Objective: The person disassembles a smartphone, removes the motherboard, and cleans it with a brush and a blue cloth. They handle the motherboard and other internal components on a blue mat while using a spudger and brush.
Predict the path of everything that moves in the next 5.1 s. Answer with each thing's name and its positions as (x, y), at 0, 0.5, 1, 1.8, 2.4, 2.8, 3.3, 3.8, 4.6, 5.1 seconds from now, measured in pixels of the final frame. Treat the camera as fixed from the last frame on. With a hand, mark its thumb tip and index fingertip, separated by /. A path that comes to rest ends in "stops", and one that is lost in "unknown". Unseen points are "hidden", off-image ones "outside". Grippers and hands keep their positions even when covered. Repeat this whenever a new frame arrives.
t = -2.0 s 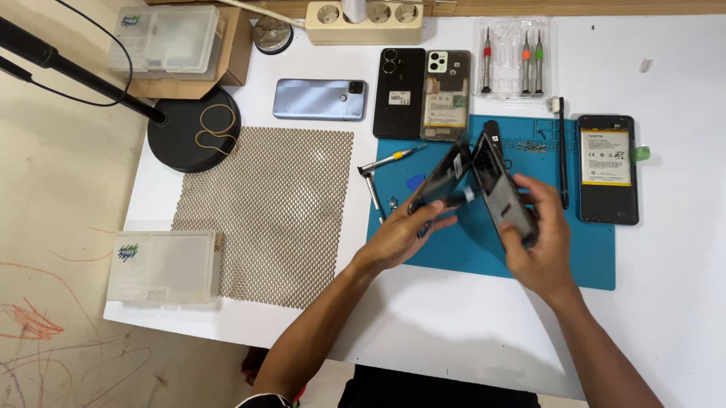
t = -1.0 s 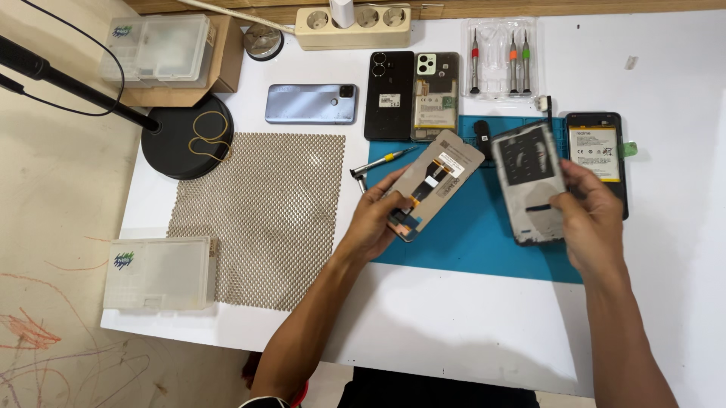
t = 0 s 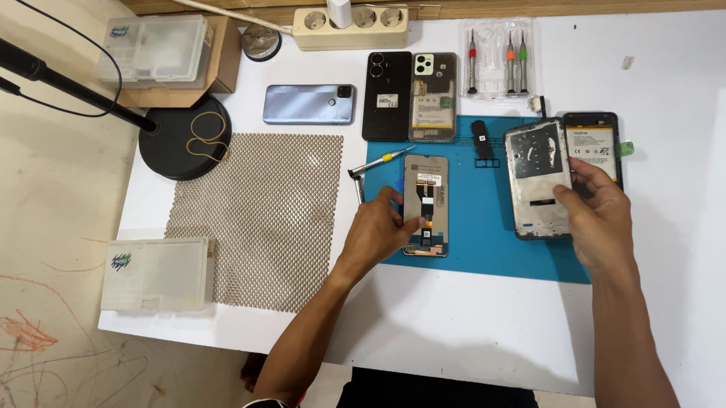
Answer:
phone midframe chassis: (540, 179) (513, 188) (485, 195) (485, 192) (490, 212) (488, 213) (491, 216) (490, 216) (489, 215) (495, 215)
motherboard with copper shielding: hidden (537, 158) (537, 158) (568, 167) (544, 177) (530, 190) (520, 189) (518, 188) (519, 185) (521, 183)
left hand: (419, 222)/(402, 206) (480, 199)/(462, 170) (485, 194)/(479, 175) (474, 194)/(472, 178) (479, 212)/(477, 171) (476, 215)/(478, 179) (475, 207)/(486, 177) (479, 207)/(489, 178) (477, 204)/(493, 176) (481, 210)/(489, 177)
right hand: (558, 188)/(563, 161) (523, 199)/(532, 169) (537, 177)/(556, 160) (573, 166)/(590, 157) (535, 180)/(551, 170) (509, 201)/(542, 173) (508, 202)/(528, 166) (508, 202)/(524, 174) (528, 189)/(542, 163) (538, 187)/(539, 172)

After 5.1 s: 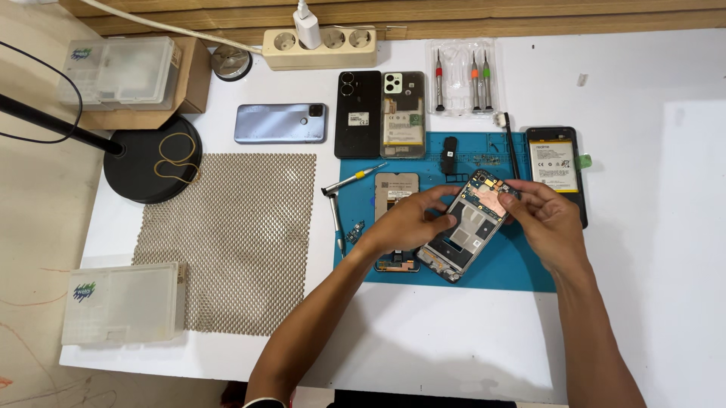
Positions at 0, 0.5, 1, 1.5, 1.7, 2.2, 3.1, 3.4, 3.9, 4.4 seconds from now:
phone display panel with flex cable: (394, 204) (394, 204) (394, 204) (394, 204) (394, 204) (394, 204) (366, 228) (366, 228) (364, 227) (379, 230)
phone midframe chassis: (466, 227) (475, 226) (495, 236) (489, 237) stops
black toothbrush with white bristles: (513, 159) (513, 159) (521, 161) (510, 155) (439, 176) (354, 161) (329, 160) (337, 162) stops
small black speaker module: (449, 155) (449, 155) (449, 155) (449, 155) (449, 155) (437, 156) (344, 201) stops
left hand: (452, 223)/(458, 191) (461, 226)/(452, 206) (483, 242)/(465, 218) (484, 209)/(468, 191) (453, 178)/(449, 162) (381, 152)/(376, 168) (350, 183)/(335, 179) (354, 191)/(340, 180) (354, 196)/(338, 181) (355, 194)/(337, 194)
right hand: (504, 198)/(505, 184) (517, 203)/(532, 186) (526, 197)/(533, 189) (518, 200)/(517, 191) (461, 227)/(461, 214) (426, 171)/(452, 153) (362, 235)/(383, 216) (368, 237)/(406, 190) (366, 232)/(412, 181) (388, 231)/(421, 193)

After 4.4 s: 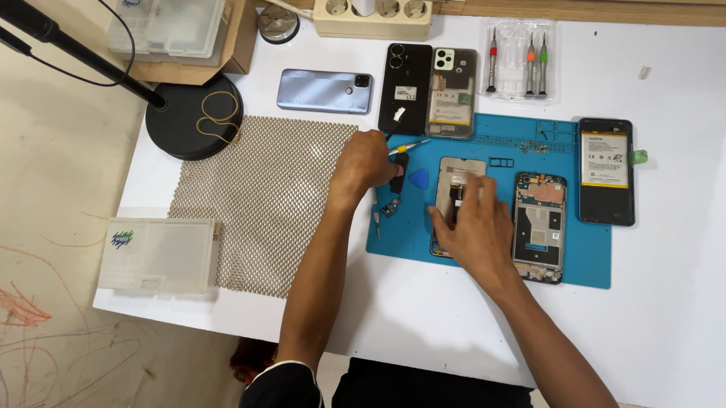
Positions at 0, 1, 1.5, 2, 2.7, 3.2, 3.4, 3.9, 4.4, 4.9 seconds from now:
phone display panel with flex cable: (456, 204) (444, 214) (444, 214) (444, 214) (444, 214) (444, 214) (444, 214) (444, 214) (477, 209) (491, 184)
black toothbrush with white bristles: (387, 137) (384, 139) (360, 146) (339, 146) (343, 138) (348, 180) (356, 196) (362, 216) stops
small charging circuit board: (390, 207) (427, 158) (420, 156) (428, 165) stops
yellow-grip precision screwdriver: (399, 150) (397, 150) (367, 171) (376, 183) stops
blue-grip precision screwdriver: (375, 212) (375, 212) (361, 208) (358, 207) (349, 183) (352, 187) (353, 189) stops
left hand: (398, 172)/(380, 169) (381, 153)/(380, 152) (364, 182)/(357, 178) (355, 179)/(339, 175) (360, 157)/(347, 154) (357, 172)/(350, 176) (364, 192)/(352, 184) (417, 209)/(407, 205) (458, 209)/(442, 193) (470, 201)/(475, 198)
right hand: (432, 212)/(471, 177) (435, 163)/(437, 159) (425, 166)/(427, 160) (408, 193)/(410, 191) (384, 231)/(387, 226) (460, 201)/(459, 197) (490, 190)/(493, 186) (481, 211)/(484, 201) (490, 214)/(496, 209) (492, 205)/(494, 192)

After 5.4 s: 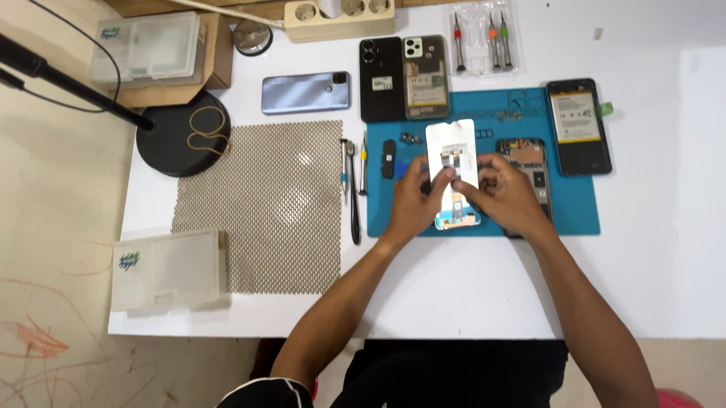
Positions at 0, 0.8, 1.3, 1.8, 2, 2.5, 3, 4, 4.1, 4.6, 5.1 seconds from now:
phone display panel with flex cable: (453, 175) (459, 174) (456, 215) (461, 199) (460, 197) (459, 190) (454, 173) (455, 161) (454, 159) (448, 165) (461, 164)
phone midframe chassis: (529, 186) (529, 186) (529, 186) (529, 186) (529, 186) (529, 186) (529, 186) (506, 189) (507, 188) (517, 185) (512, 185)
motherboard with copper shielding: (523, 154) (523, 154) (523, 154) (523, 154) (523, 154) (523, 154) (523, 154) (499, 165) (501, 165) stops
left hand: (450, 174)/(441, 163) (447, 141)/(442, 130) (442, 181)/(435, 172) (438, 178)/(437, 175) (444, 180)/(434, 165) (441, 178)/(435, 164) (435, 176)/(431, 164) (439, 175)/(423, 159) (439, 175)/(422, 158) (432, 180)/(417, 164) (439, 178)/(432, 163)
right hand: (456, 188)/(467, 170) (462, 157)/(475, 132) (455, 196)/(467, 172) (456, 197)/(466, 176) (457, 196)/(467, 174) (456, 197)/(468, 174) (468, 197)/(483, 166) (482, 212)/(536, 168) (484, 213)/(538, 170) (495, 209)/(546, 168) (493, 190)/(506, 166)

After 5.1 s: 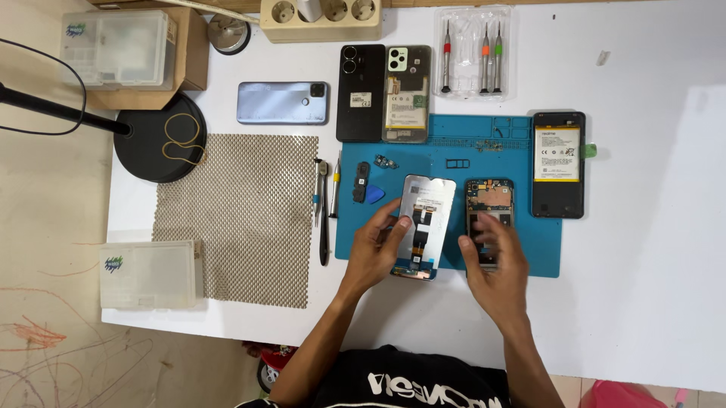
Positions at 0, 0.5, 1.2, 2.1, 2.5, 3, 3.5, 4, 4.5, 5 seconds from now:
phone display panel with flex cable: (423, 228) (427, 228) (414, 232) (350, 236) (360, 238) (383, 228) stops
phone midframe chassis: (490, 223) (490, 223) (490, 223) (490, 223) (490, 223) (490, 223) (490, 223) (479, 235) (455, 237) (432, 226)
motherboard with copper shielding: (490, 195) (490, 195) (490, 195) (490, 195) (490, 195) (490, 195) (490, 195) (476, 197) (475, 198) (438, 190)
black toothbrush with white bristles: (324, 212) (324, 212) (324, 212) (324, 212) (324, 212) (322, 214) (476, 241) (516, 230) (495, 210) (476, 203)
left hand: (407, 224)/(404, 200) (410, 225)/(410, 202) (403, 222)/(407, 198) (378, 226)/(375, 204) (375, 229)/(365, 214) (320, 246)/(313, 240) (443, 262)/(438, 240) (470, 235)/(455, 207) (446, 206)/(464, 187) (400, 183)/(439, 157)
right hand: (462, 241)/(480, 215) (463, 212)/(463, 191) (465, 203)/(448, 208) (384, 192)/(382, 182) (406, 201)/(405, 195) (416, 223)/(414, 209) (469, 222)/(468, 222) (496, 234)/(500, 244) (468, 226)/(477, 226) (445, 216)/(463, 217)

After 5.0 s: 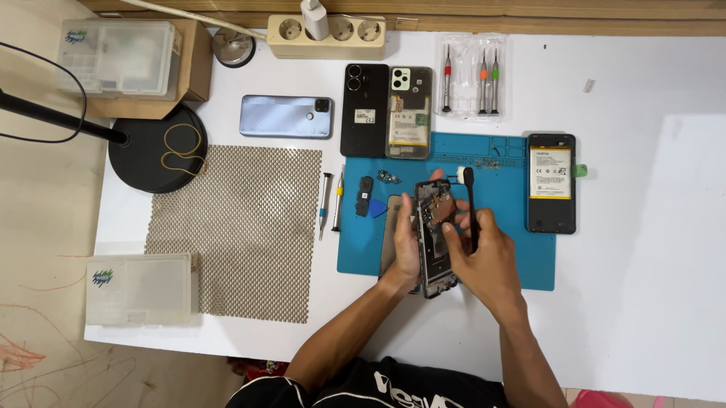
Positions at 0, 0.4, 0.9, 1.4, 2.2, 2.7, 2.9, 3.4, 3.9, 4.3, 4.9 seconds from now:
phone midframe chassis: (437, 238) (436, 241) (474, 245) (464, 249) (464, 249) (464, 249) (464, 249) (471, 241) (487, 239) (494, 237) (486, 231)
motherboard with copper shielding: (437, 204) (448, 207) (482, 198) (471, 197) (456, 198) (453, 201) (451, 200) (460, 204) (427, 167) (425, 144) (422, 134)
black toothbrush with white bristles: (473, 218) (480, 215) (551, 190) (528, 186) (502, 224) (500, 219) (499, 227) (522, 228) (538, 234) (543, 220) (475, 158)
left hand: (404, 196)/(441, 172) (423, 190)/(463, 175) (455, 211)/(459, 195) (473, 219)/(460, 186) (456, 205)/(455, 197) (460, 207)/(455, 200) (459, 205)/(455, 201) (464, 204)/(464, 197) (435, 169)/(436, 158) (440, 143)/(430, 135) (420, 140)/(428, 100)
right hand: (447, 229)/(465, 230) (448, 227)/(461, 194) (508, 192)/(537, 201) (489, 188)/(521, 192) (476, 211)/(491, 223) (470, 209)/(487, 220) (476, 206)/(488, 219) (486, 229)/(508, 236) (505, 229)/(525, 244) (507, 215)/(529, 235) (474, 160)/(474, 148)

